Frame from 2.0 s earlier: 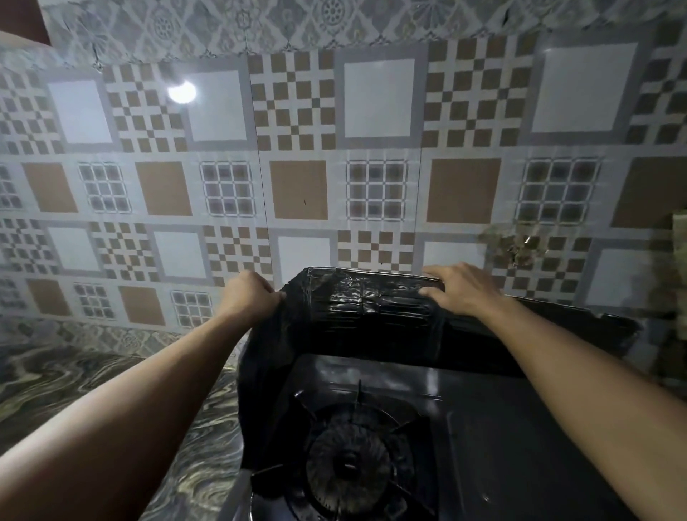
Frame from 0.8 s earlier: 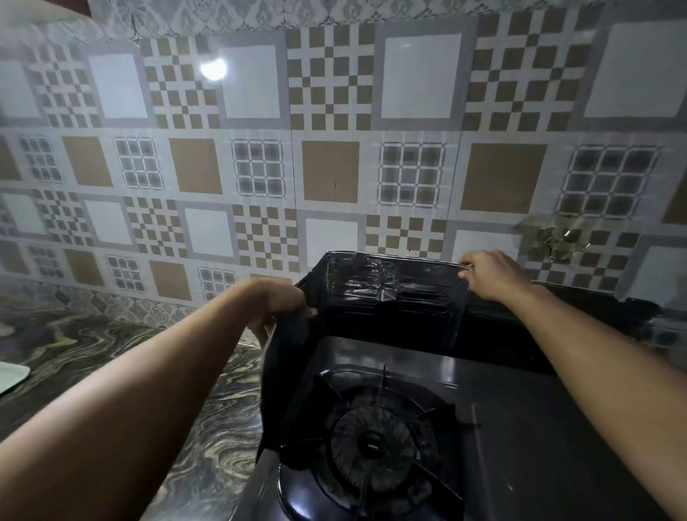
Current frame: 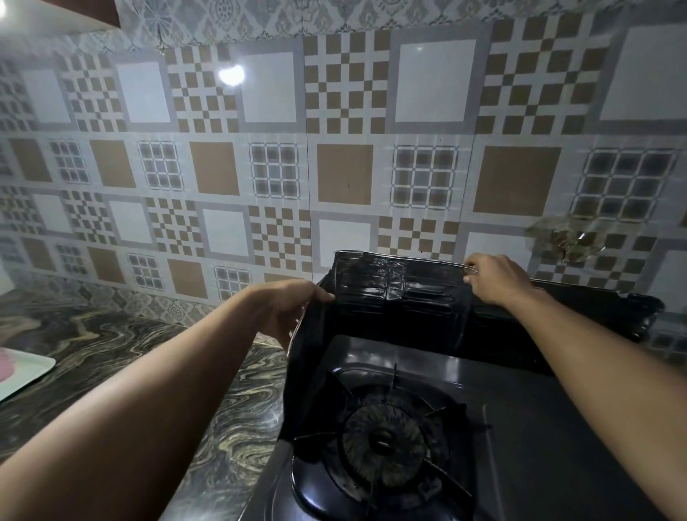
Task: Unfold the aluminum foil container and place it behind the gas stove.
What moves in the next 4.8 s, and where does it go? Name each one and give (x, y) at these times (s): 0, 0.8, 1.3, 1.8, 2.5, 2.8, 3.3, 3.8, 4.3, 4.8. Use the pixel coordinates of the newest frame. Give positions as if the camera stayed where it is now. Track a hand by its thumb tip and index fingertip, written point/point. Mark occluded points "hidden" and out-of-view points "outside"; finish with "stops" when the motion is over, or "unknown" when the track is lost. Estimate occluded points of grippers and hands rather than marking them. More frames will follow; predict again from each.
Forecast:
black foil splash guard: (426, 300) (427, 301) (426, 300) (427, 300) (412, 303) (409, 301) (404, 297) (385, 307) (399, 305) (402, 304)
left hand: (331, 301)/(325, 330) (298, 322)/(308, 326) (311, 309)/(324, 328) (301, 298)/(309, 312) (259, 347)/(262, 350) (266, 351)/(271, 355) (246, 353)/(249, 352) (264, 365)/(262, 361) (274, 358)/(258, 367) (309, 358)/(290, 380)
right hand: (466, 277)/(469, 265) (479, 282)/(469, 272) (481, 281)/(469, 266) (470, 280)/(469, 255) (322, 313)/(306, 258) (310, 311)/(301, 264) (326, 271)/(304, 263) (373, 276)/(360, 250) (394, 275)/(387, 245) (423, 272)/(411, 247)

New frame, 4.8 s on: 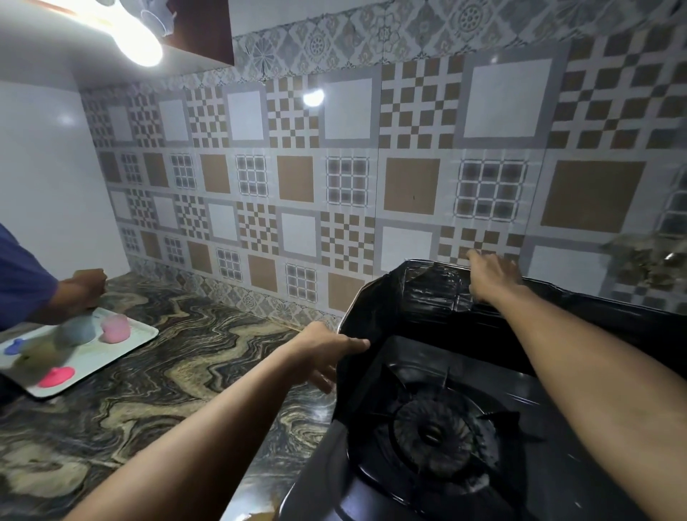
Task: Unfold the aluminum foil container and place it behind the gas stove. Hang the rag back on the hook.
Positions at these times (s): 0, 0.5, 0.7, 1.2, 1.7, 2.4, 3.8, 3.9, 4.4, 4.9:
black foil splash guard: (459, 309) (458, 311) (467, 313) (474, 310) stops
brown rag: (261, 517) (261, 517) (261, 517) (261, 517) outside outside (267, 421) (268, 440) (277, 442) (280, 422)
left hand: (370, 344)/(351, 363) (350, 308)/(333, 339) (305, 302)/(306, 328) (252, 469)/(251, 477) outside (201, 480)/(192, 486) (181, 326)/(190, 311) (181, 321)/(190, 305) (181, 359)/(188, 335) (190, 356)/(181, 345)
right hand: (482, 282)/(472, 257) (482, 287)/(473, 255) (491, 302)/(482, 267) (400, 413)/(403, 393) outside outside/(242, 500) outside/(154, 489) outside/(154, 488) (184, 492)/(220, 389) (223, 414)/(214, 422)

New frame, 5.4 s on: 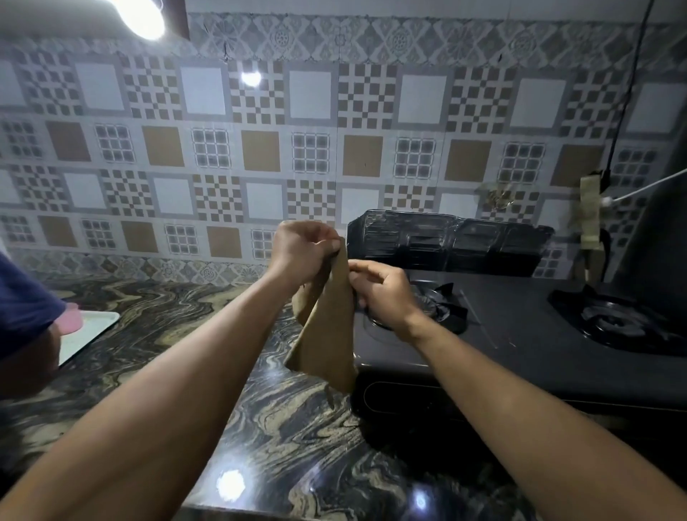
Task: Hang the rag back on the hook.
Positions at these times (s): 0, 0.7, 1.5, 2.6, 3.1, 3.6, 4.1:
brown rag: (327, 320) (412, 283) (549, 257) (508, 247) (503, 231) (493, 230) (501, 231)
left hand: (336, 243)/(337, 241) (393, 261)/(391, 247) (490, 213)/(508, 217) (484, 223)/(496, 223) (477, 217)/(481, 218) (482, 230)/(478, 220) (492, 239)/(484, 234)
right hand: (348, 276)/(343, 265) (437, 236)/(445, 229) (579, 230)/(561, 228) (542, 224)/(517, 227) (509, 217)/(506, 209) (504, 222)/(499, 211) (515, 231)/(510, 221)

